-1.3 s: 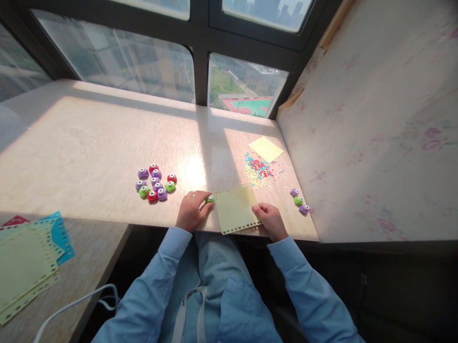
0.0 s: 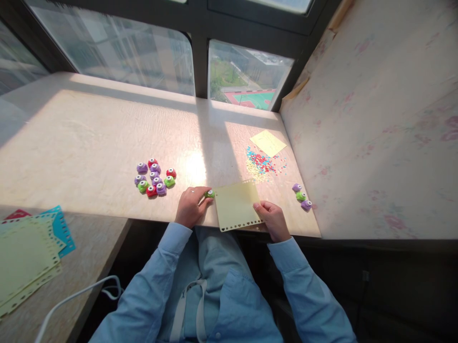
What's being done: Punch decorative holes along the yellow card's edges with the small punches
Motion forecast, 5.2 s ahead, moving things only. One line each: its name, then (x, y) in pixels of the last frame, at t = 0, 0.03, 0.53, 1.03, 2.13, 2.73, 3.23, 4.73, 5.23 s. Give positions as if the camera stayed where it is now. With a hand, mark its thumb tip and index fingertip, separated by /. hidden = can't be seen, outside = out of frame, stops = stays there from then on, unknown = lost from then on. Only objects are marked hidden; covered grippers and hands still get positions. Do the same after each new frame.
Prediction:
left hand: (210, 198)/(211, 191) (210, 198)/(211, 191) (211, 197)/(212, 191) (212, 196)/(212, 191) (214, 198)/(211, 196) (212, 196)/(211, 194) (212, 196)/(211, 194) (209, 193)/(205, 186) (213, 186)/(199, 198)
right hand: (253, 204)/(252, 209) (253, 204)/(252, 209) (250, 204)/(249, 211) (239, 203)/(238, 192) (231, 205)/(229, 194) (235, 202)/(233, 188) (236, 200)/(234, 189) (244, 194)/(243, 187) (249, 189)/(248, 188)

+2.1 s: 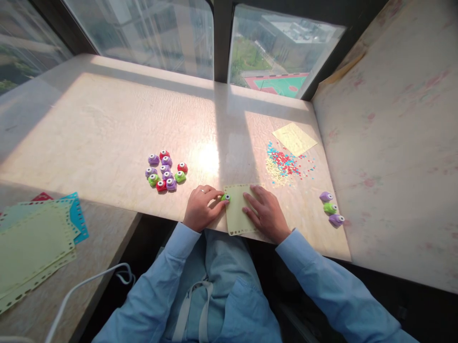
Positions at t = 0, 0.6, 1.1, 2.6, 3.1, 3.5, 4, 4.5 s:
left hand: (226, 199)/(223, 196) (225, 197)/(223, 194) (224, 198)/(223, 194) (221, 195)/(218, 185) (227, 187)/(210, 199) (235, 190)/(210, 195) (234, 191)/(214, 198) (232, 193)/(221, 200)
right hand: (244, 208)/(243, 195) (250, 206)/(249, 191) (251, 204)/(250, 192) (260, 199)/(260, 191) (268, 194)/(266, 191) (267, 193)/(264, 194) stops

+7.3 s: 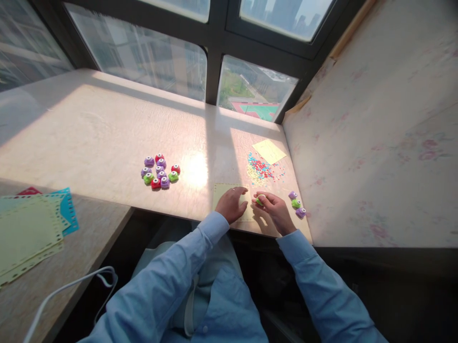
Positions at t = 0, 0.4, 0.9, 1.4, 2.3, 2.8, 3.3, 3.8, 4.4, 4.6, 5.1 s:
small green craft punch: (258, 201) (261, 190) (257, 188) (255, 186) (253, 186) (254, 188) (254, 186) (251, 187) stops
left hand: (247, 204)/(248, 193) (245, 207)/(240, 190) (244, 208)/(240, 189) (244, 209)/(242, 189) (245, 209)/(241, 189) (245, 208)/(241, 189) (245, 209)/(240, 189) (245, 208)/(240, 191) stops
right hand: (258, 195)/(256, 194) (261, 189)/(258, 187) (258, 187)/(255, 184) (255, 186)/(253, 183) (253, 189)/(253, 186) (254, 190)/(254, 186) (253, 188)/(253, 185) (252, 189)/(251, 185) (251, 189)/(250, 185) (250, 187)/(249, 184) (253, 192)/(251, 189)

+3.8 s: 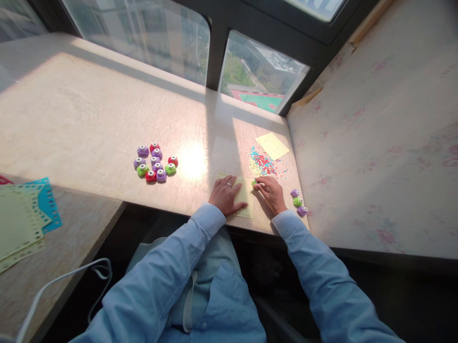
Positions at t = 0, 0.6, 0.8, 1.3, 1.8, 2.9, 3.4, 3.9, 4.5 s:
right hand: (255, 185)/(253, 181) (254, 186)/(252, 181) (253, 184)/(251, 180) (255, 189)/(254, 185) (255, 187)/(253, 184) (249, 179)/(261, 184) (244, 183)/(260, 185) (245, 184)/(259, 185) (253, 189)/(253, 185)

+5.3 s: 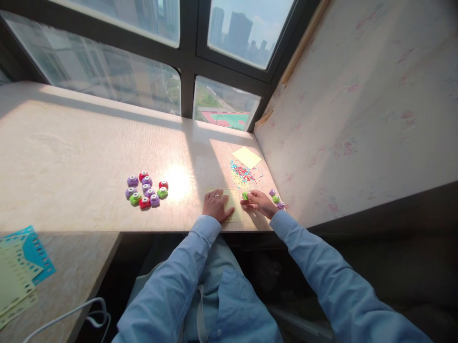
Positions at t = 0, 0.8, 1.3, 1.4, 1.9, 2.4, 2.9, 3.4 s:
small green craft punch: (245, 197) (262, 202) (275, 206) stops
left hand: (233, 208)/(228, 199) (231, 207)/(228, 199) (231, 206)/(227, 198) (231, 206)/(227, 198) (232, 208)/(227, 197) (168, 207)/(168, 202) (159, 210)/(155, 201) (158, 203)/(150, 198)
right hand: (244, 193)/(247, 197) (262, 204)/(262, 203) (275, 210)/(273, 205) (271, 213)/(268, 209) (264, 212)/(261, 210) stops

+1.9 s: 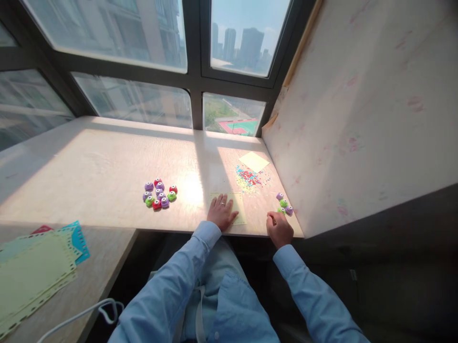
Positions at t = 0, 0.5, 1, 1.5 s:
left hand: (236, 212)/(232, 201) (175, 208)/(176, 204) (169, 211)/(166, 204) (168, 205)/(163, 201)

